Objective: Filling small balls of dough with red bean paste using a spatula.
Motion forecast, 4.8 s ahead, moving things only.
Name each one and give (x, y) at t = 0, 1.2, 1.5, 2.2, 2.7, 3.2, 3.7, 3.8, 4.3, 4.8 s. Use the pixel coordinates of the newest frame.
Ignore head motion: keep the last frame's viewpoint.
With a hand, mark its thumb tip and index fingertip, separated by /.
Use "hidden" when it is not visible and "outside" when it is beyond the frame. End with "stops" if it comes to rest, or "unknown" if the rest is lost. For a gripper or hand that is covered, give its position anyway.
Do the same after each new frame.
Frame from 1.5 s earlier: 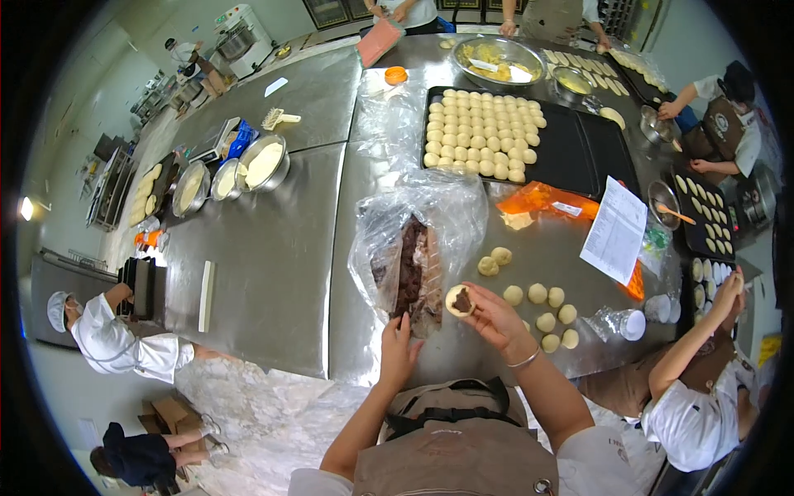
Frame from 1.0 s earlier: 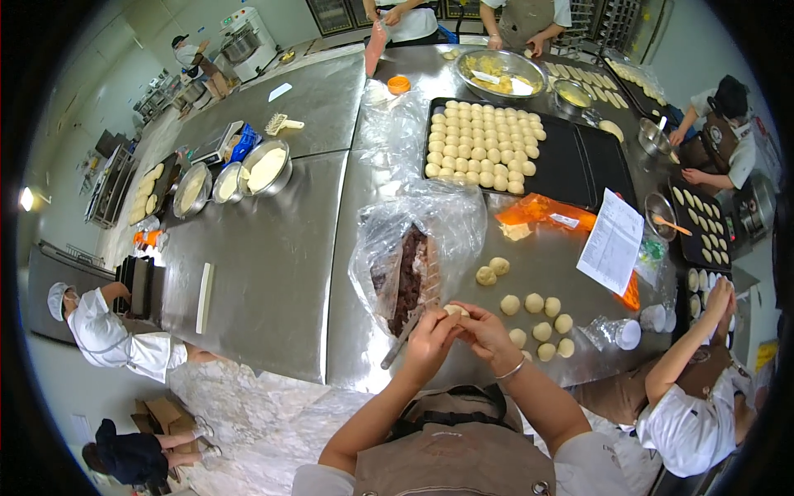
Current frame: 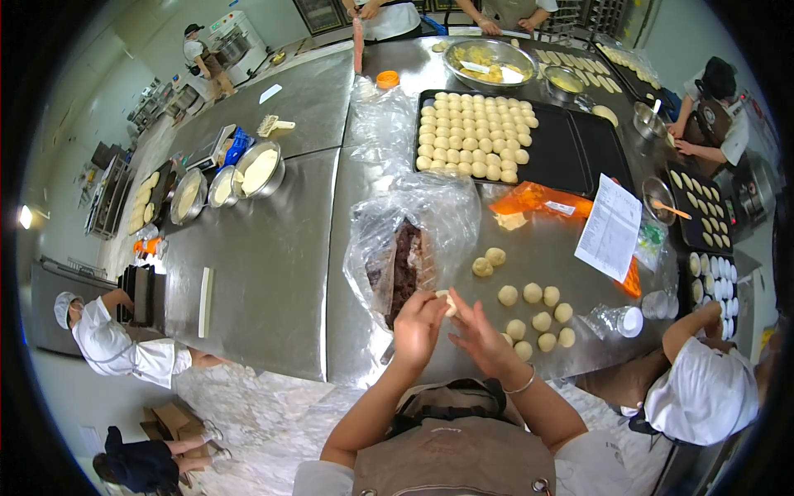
metal spatula: (388, 353) (406, 324) (399, 331) (397, 321) (404, 320) (432, 304) (409, 342) (398, 333) (397, 351) hidden
small dough ball: (447, 304) hidden hidden (529, 273) stops
small dough ball: (495, 257) (495, 257) (491, 252) (495, 298) (478, 305) (461, 296) (462, 276) (458, 279) (456, 297) (458, 305)
left hand: (447, 309)/(443, 301) (402, 338)/(400, 325) (394, 354)/(384, 346) (397, 344)/(396, 340) (409, 333)/(408, 335) (431, 331)/(433, 312) (407, 372)/(415, 344) (404, 365)/(402, 338) (453, 318)/(449, 293) (454, 312)/(454, 295)
right hand: (481, 302)/(458, 292) (514, 278)/(520, 264) (496, 255)/(489, 247) (507, 293)/(503, 293) (494, 299)/(487, 300) (467, 297)/(466, 293) (472, 282)/(468, 275) (471, 278)/(464, 271) (459, 301)/(456, 293) (474, 303)/(454, 294)

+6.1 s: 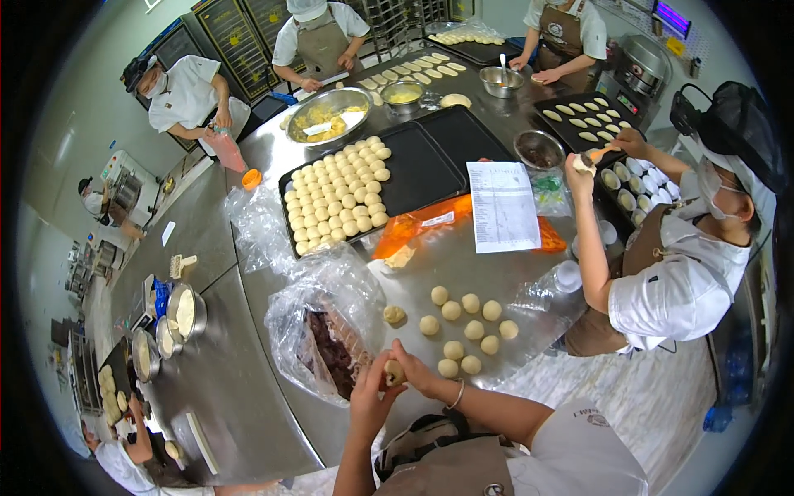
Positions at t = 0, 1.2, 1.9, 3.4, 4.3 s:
metal spatula: (358, 408) (358, 408) (358, 408) (358, 408) (344, 383)
small dough ball: (392, 372) (389, 376) (391, 383) (432, 330) (432, 330)
small dough ball: (395, 315) (395, 315) (395, 315) (391, 315) (416, 352)
left hand: (399, 383)/(386, 360) (390, 386)/(387, 378) (388, 386)/(383, 380) (355, 419)/(356, 414) (367, 400)/(351, 386)
right hand: (395, 343)/(377, 363) (383, 355)/(377, 374) (388, 355)/(382, 373) (396, 332)/(391, 320) (417, 347)/(417, 344)

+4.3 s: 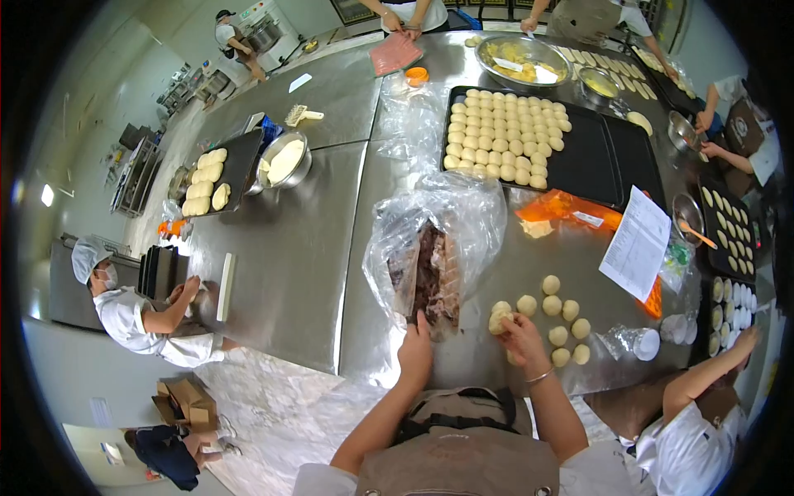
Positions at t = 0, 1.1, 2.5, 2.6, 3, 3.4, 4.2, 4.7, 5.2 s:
metal spatula: (416, 310) (435, 290) (414, 333) (414, 330) hidden hidden hidden hidden hidden
small dough ball: (500, 322) (499, 314) (457, 287) (457, 286) (463, 304) (471, 301) (467, 302) (464, 302) (479, 315)
left hand: (424, 338)/(420, 316) (436, 305)/(432, 288) (410, 367)/(416, 337) (411, 366)/(415, 336) (463, 333)/(458, 301) (474, 331)/(475, 298) (463, 320)/(459, 296) (462, 314)/(455, 287) (475, 328)/(470, 302)
right hand: (504, 319)/(503, 315) (505, 316)/(502, 306) (466, 293)/(460, 280) (469, 290)/(462, 277) (481, 301)/(469, 289) (476, 306)/(470, 293) (473, 306)/(466, 288) (486, 304)/(467, 287) (495, 301)/(477, 291)

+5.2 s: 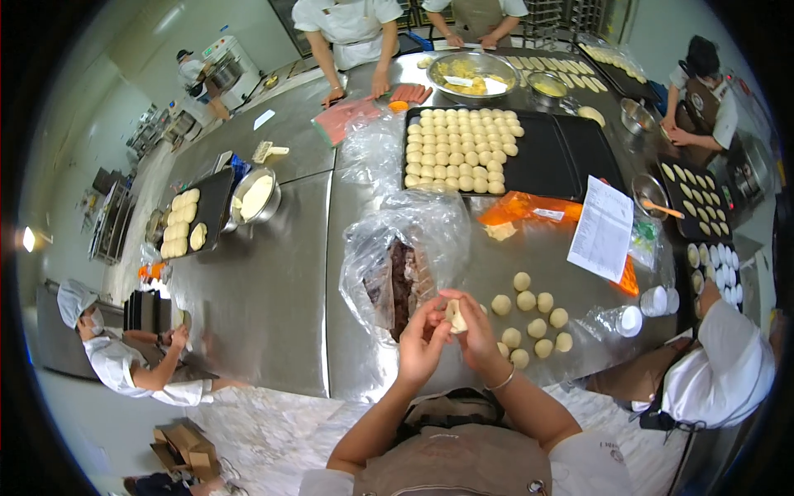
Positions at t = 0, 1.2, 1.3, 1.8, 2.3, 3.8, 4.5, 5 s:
small dough ball: (455, 315) (465, 333) (465, 338) (472, 356) (565, 295) stops
left hand: (453, 327)/(445, 304) (466, 346)/(466, 326) (462, 347)/(461, 334) (461, 360)/(462, 352) (454, 361)/(452, 344) (377, 385)/(351, 387) stops
right hand: (467, 300)/(449, 293) (474, 321)/(464, 318) (468, 332)/(460, 329) (476, 351)/(469, 344) (560, 296)/(565, 285) (551, 302)/(553, 279) (515, 365)/(507, 334) (487, 339)/(481, 310)

